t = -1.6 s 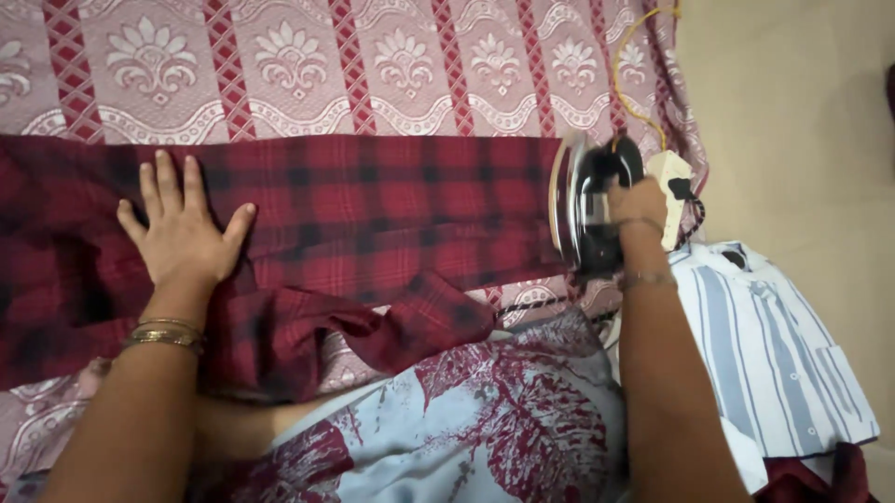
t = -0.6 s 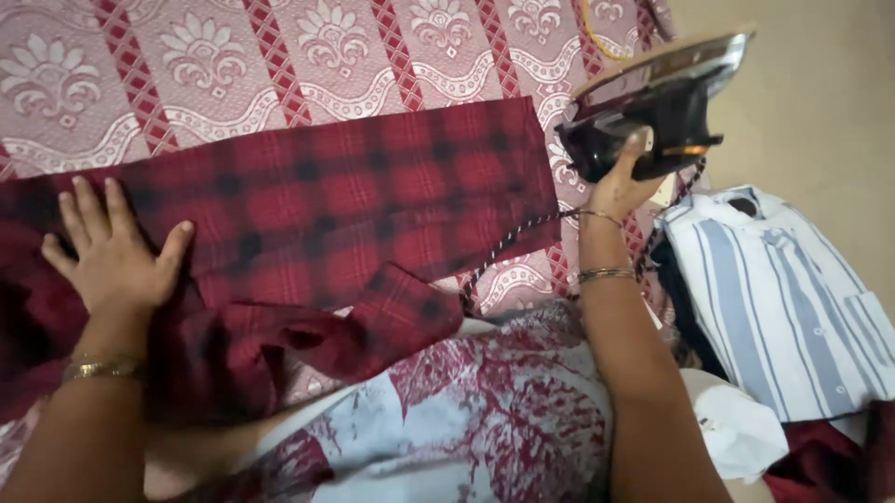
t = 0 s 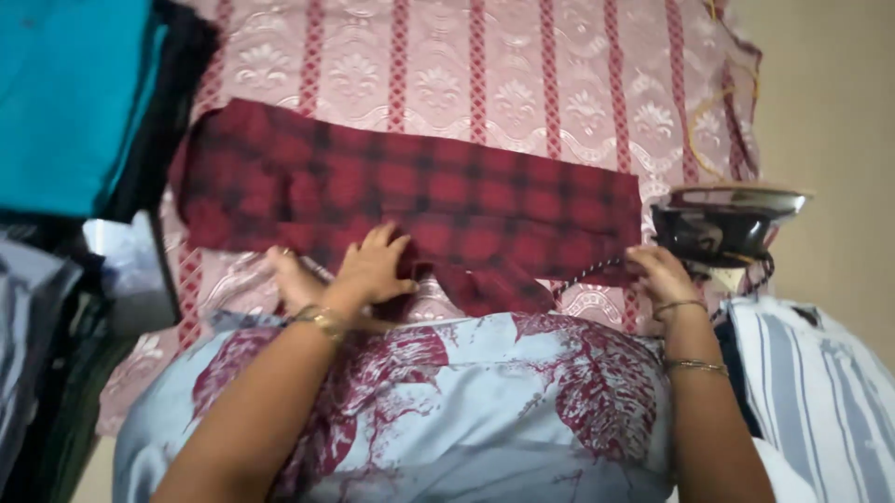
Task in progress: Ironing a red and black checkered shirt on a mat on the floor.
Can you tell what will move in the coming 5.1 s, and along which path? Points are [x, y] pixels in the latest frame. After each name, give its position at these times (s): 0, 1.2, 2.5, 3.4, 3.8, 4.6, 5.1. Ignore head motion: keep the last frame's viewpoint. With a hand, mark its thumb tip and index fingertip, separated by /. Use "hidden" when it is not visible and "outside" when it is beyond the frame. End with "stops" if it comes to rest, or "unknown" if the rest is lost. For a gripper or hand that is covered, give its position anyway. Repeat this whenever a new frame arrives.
red and black checkered shirt: [406, 196] [375, 227] [407, 209] [380, 207] [354, 200] [368, 204] [368, 204]
black and chrome clothes iron: [720, 224] [720, 224] [720, 224] [720, 224] [720, 224] [720, 224] [705, 202]
left hand: [415, 287]/[402, 231] [307, 245]/[283, 211] [224, 190]/[205, 170] [288, 141]/[285, 138] [425, 220]/[421, 176] [380, 191]/[343, 146] [336, 193]/[301, 150]
right hand: [630, 250]/[632, 249] [531, 160]/[524, 150] [631, 126]/[628, 117] [616, 206]/[618, 190] [425, 204]/[432, 164] [575, 212]/[604, 191] [687, 225]/[706, 223]

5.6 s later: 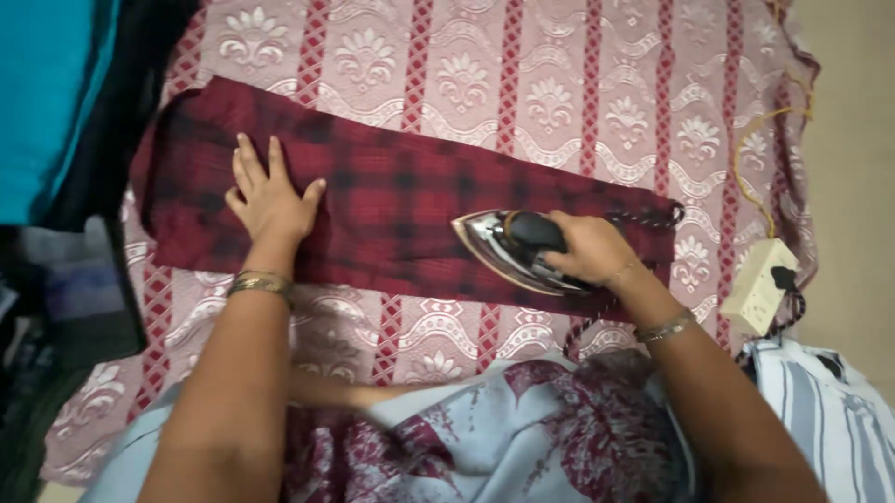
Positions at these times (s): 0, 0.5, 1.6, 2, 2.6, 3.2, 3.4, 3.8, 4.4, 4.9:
red and black checkered shirt: [392, 207] [392, 207] [392, 207] [392, 207] [392, 207] [392, 207] [392, 207] [392, 207] [439, 206] [460, 205]
black and chrome clothes iron: [520, 251] [360, 201] [631, 275] [642, 298] [672, 257] [716, 264] [786, 213] [760, 250] [784, 263] [784, 263]
left hand: [321, 184]/[267, 138] [256, 140]/[222, 119] [408, 224]/[376, 171] [411, 225]/[375, 167] [409, 220]/[379, 165] [404, 217]/[376, 162] [405, 214]/[375, 160] [401, 213]/[371, 155] [295, 209]/[203, 214] [268, 193]/[234, 207]
right hand: [546, 257]/[545, 218] [394, 201]/[395, 163] [651, 258]/[689, 253] [662, 294]/[693, 289] [698, 238]/[726, 244] [729, 261]/[766, 265] [772, 231]/[815, 245] [725, 263]/[769, 288] [585, 235]/[604, 214] [323, 168]/[337, 128]

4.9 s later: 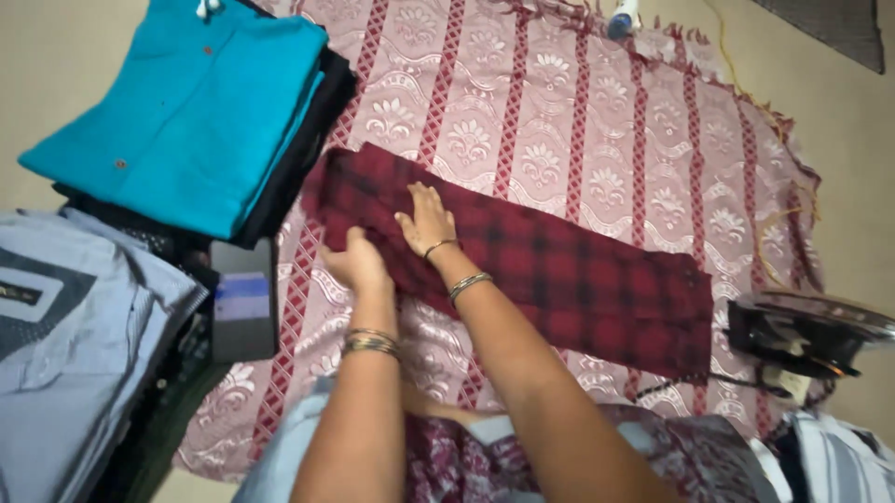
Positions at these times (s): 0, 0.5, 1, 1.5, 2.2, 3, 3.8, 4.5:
red and black checkered shirt: [503, 258] [519, 252] [556, 281] [543, 288] [523, 277] [540, 280] [550, 281] [568, 307]
left hand: [358, 228]/[324, 237] [535, 241]/[530, 201] [672, 347]/[681, 296] [525, 258]/[497, 215] [633, 336]/[630, 281] [544, 280]/[530, 233] [533, 326]/[537, 262] [501, 276]/[470, 255]
right hand: [399, 213]/[415, 183] [491, 216]/[493, 189] [579, 286]/[572, 262] [600, 289]/[583, 269] [638, 292]/[612, 273] [692, 287]/[694, 270] [532, 322]/[549, 271] [644, 336]/[646, 336]

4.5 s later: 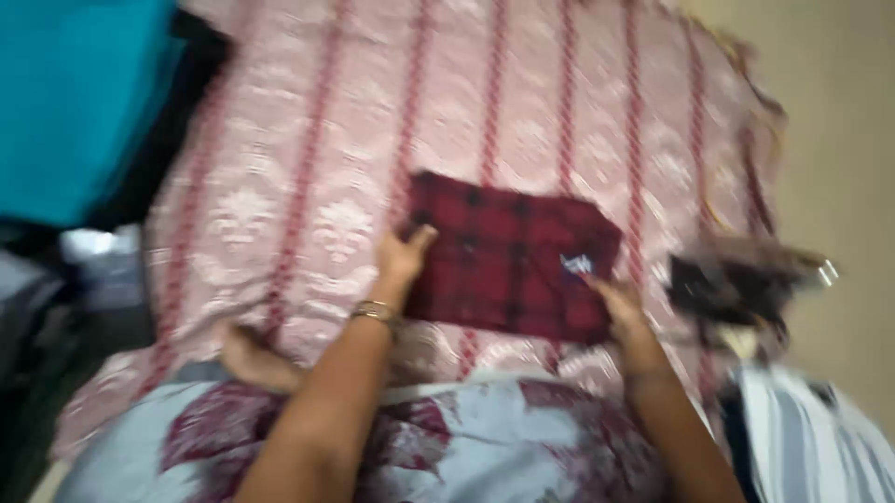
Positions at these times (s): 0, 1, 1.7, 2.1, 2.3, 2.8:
red and black checkered shirt: [510, 258] outside outside outside outside hidden
left hand: [434, 232]/[406, 216] outside outside outside outside [441, 378]/[438, 280]
right hand: [587, 279]/[595, 280] outside outside outside outside [434, 332]/[458, 258]

